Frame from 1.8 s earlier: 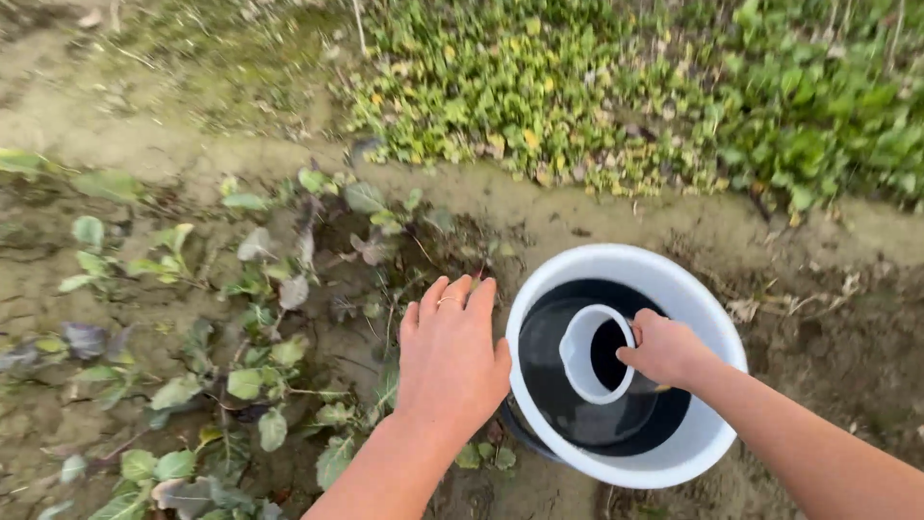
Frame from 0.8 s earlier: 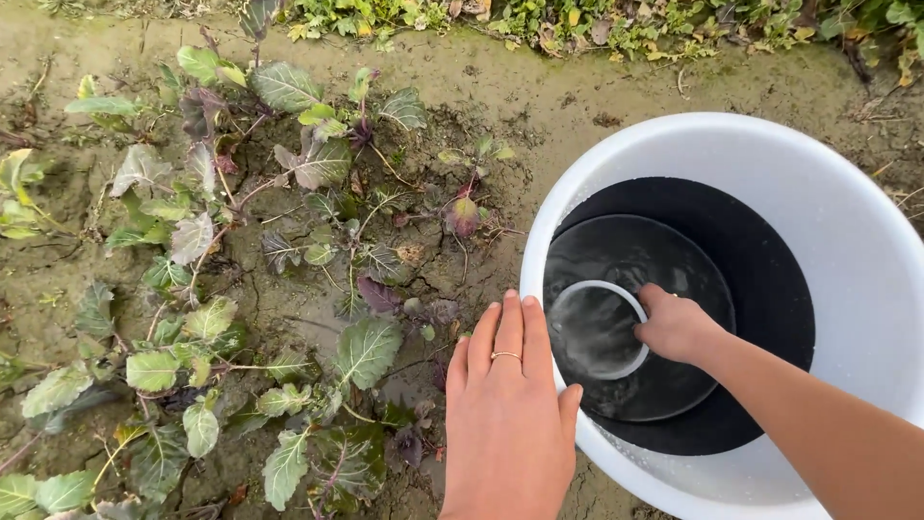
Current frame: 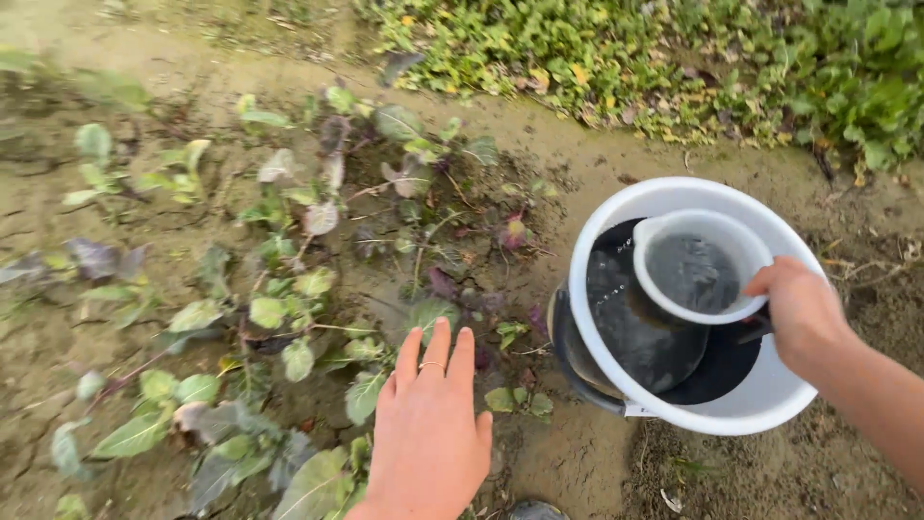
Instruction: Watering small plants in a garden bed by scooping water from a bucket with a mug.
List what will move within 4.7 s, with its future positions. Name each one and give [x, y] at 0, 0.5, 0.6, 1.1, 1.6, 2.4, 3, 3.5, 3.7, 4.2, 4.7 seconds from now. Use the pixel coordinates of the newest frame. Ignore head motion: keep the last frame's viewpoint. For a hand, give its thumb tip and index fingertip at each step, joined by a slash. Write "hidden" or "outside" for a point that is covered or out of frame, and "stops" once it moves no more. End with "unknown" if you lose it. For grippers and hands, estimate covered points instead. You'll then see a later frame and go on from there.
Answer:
black and gold mug with white interior: [696, 274] [541, 261] [460, 305] [249, 411] [268, 477] [375, 474] [428, 470] [427, 473] [422, 475] [407, 485] [413, 482]
left hand: [488, 418]/[464, 331] outside/[216, 480] outside/[168, 518] outside outside outside outside outside outside outside outside
right hand: [747, 288]/[776, 289] [634, 277]/[666, 269] [560, 321]/[598, 320] [323, 401]/[338, 391] [322, 455]/[332, 446] [413, 458]/[423, 445] [468, 459]/[480, 450] [462, 462]/[468, 442] [457, 463]/[463, 446] [440, 470]/[448, 457] [446, 471]/[449, 450]

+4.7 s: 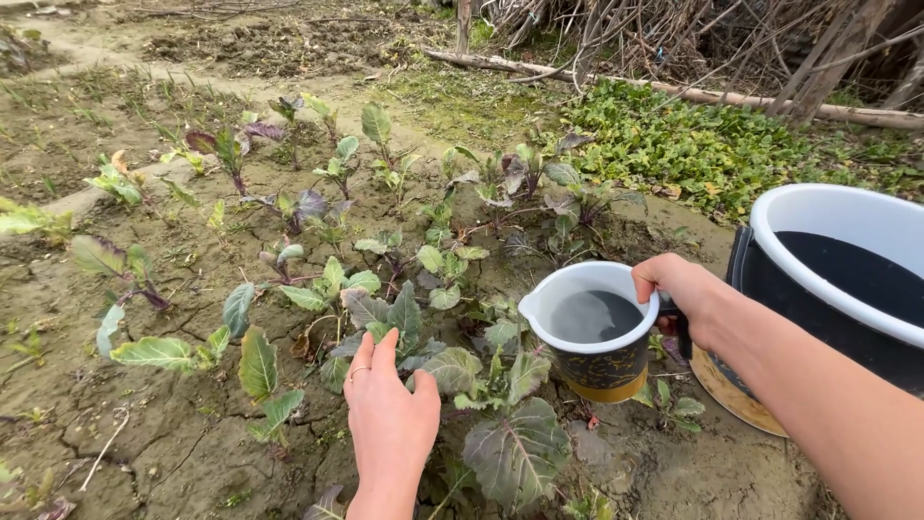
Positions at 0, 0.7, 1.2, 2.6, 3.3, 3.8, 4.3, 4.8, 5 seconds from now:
black and gold mug with white interior: [593, 329] [590, 339] [516, 349] [470, 353] [461, 397] [462, 407] [465, 413] [459, 409] [450, 410]
left hand: [416, 371]/[393, 334] [411, 374]/[386, 338] [369, 388]/[343, 356] [338, 402]/[312, 370] [313, 414]/[291, 383] [320, 412]/[300, 380] [324, 409]/[301, 376] [319, 411]/[296, 378] [313, 412]/[291, 379]
right hand: [642, 301]/[640, 297] [637, 306]/[643, 302] [559, 315]/[572, 301] [505, 318]/[514, 308] [485, 355]/[476, 350] [481, 361]/[477, 352] [482, 364]/[479, 354] [477, 362]/[475, 355] [468, 361]/[465, 354]

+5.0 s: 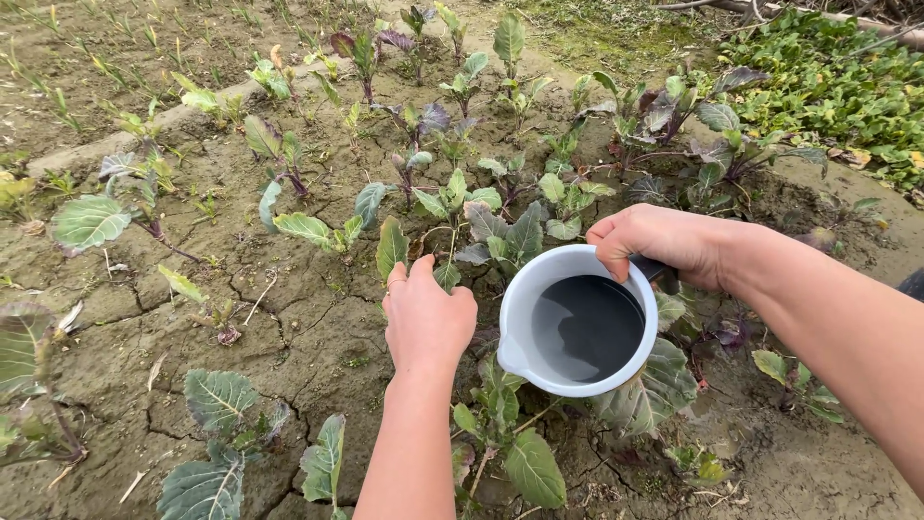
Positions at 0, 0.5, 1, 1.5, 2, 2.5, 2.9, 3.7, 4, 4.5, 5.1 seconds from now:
black and gold mug with white interior: [579, 322] [571, 325] [605, 316] [695, 293] [760, 297] [758, 306] [736, 279] [721, 267] [743, 265] [728, 268] [571, 243]
left hand: [450, 294]/[428, 263] [442, 295]/[420, 265] [465, 291]/[445, 261] [512, 290]/[489, 259] [557, 296]/[532, 259] [557, 299]/[533, 262] [554, 290]/[532, 255] [543, 284]/[521, 253] [546, 290]/[528, 256] [536, 289]/[516, 257] [416, 272]/[388, 249]
right hand: [608, 278]/[605, 271] [600, 280]/[596, 274] [641, 276]/[633, 270] [756, 258]/[767, 247] [824, 266]/[821, 263] [819, 274]/[827, 270] [793, 247]/[788, 246] [767, 230]/[756, 230] [788, 229]/[781, 229] [766, 228]/[760, 230] [592, 196]/[594, 199]

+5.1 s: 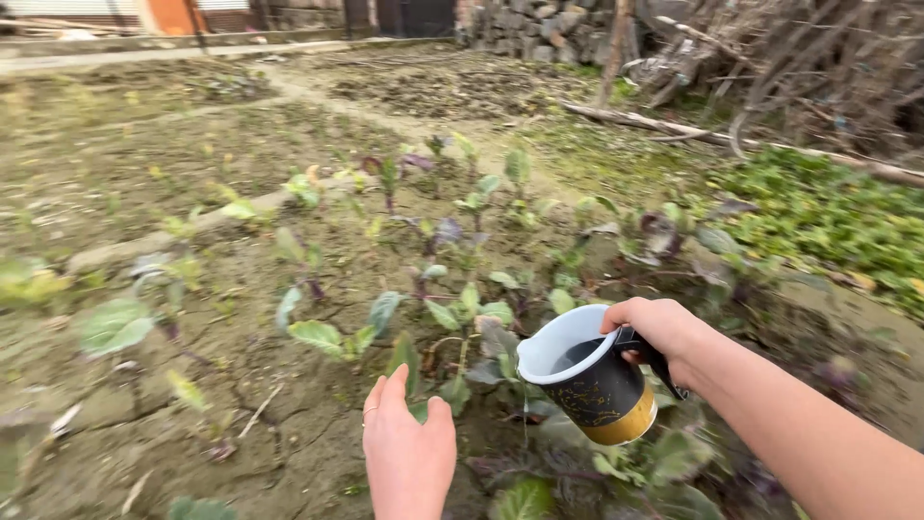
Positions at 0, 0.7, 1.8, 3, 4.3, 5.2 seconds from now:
black and gold mug with white interior: [588, 374] [477, 378] [401, 418] [294, 486] [273, 508] [299, 481]
left hand: [431, 400]/[403, 371] [343, 398]/[314, 376] [253, 435]/[229, 409] outside [56, 511]/[48, 480] [98, 491]/[88, 459]
right hand: [606, 329]/[608, 330] [489, 330]/[494, 332] [408, 373]/[413, 371] [284, 440]/[300, 433] [249, 470]/[268, 457] [277, 440]/[296, 433]

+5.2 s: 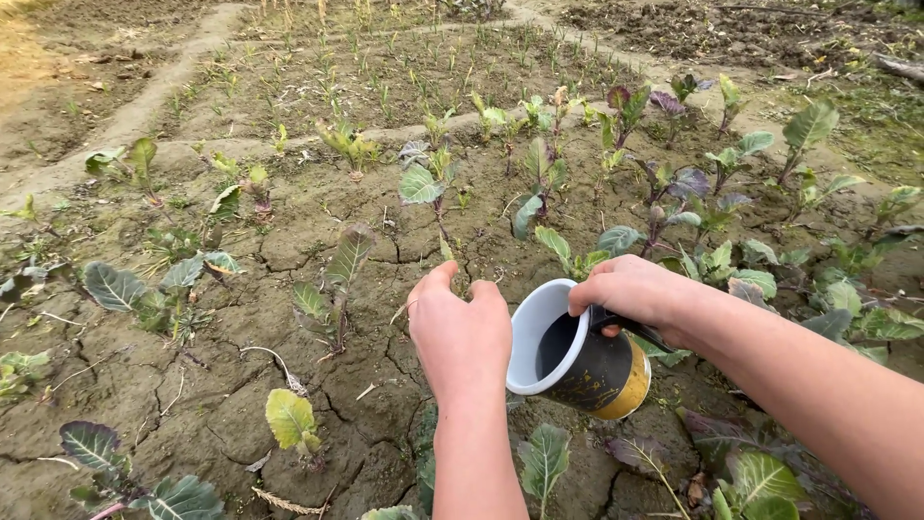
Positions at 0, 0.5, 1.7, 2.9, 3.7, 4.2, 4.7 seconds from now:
black and gold mug with white interior: [577, 352] [661, 364] [897, 326] outside outside outside outside
left hand: [474, 290]/[452, 268] [565, 290]/[538, 270] [754, 302]/[718, 287] [806, 317]/[773, 295] outside/[911, 352] outside outside
right hand: [570, 311]/[581, 313] [664, 324]/[674, 326] [909, 257]/outside outside outside outside outside

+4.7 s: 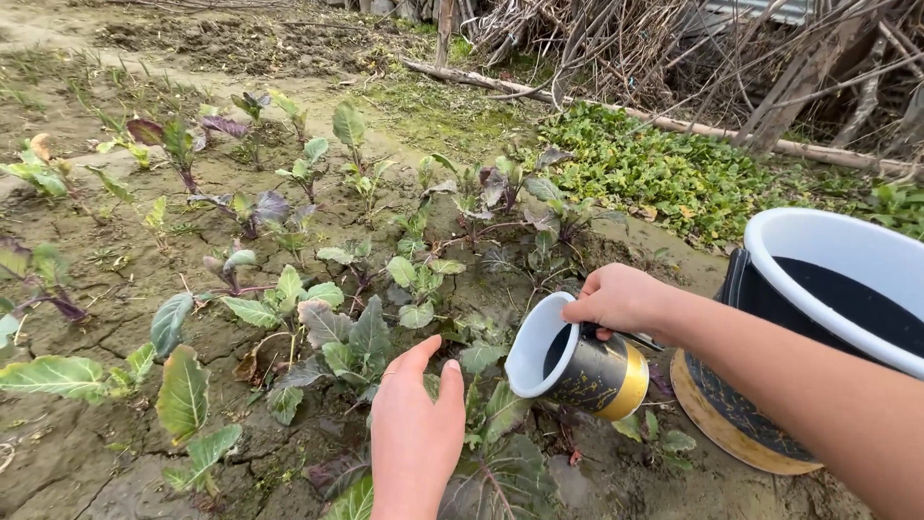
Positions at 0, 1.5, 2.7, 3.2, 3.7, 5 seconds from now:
black and gold mug with white interior: [576, 360] [574, 412] [587, 451] [593, 426] [556, 421] outside
left hand: [449, 362]/[436, 339] [441, 369]/[430, 342] [457, 367]/[445, 341] [444, 377]/[430, 347] [425, 382]/[413, 352] [268, 426]/[259, 401]
right hand: [565, 314]/[585, 317] [552, 369]/[577, 359] [557, 411]/[583, 400] [557, 401]/[590, 387] [520, 394]/[550, 380] outside/[372, 486]

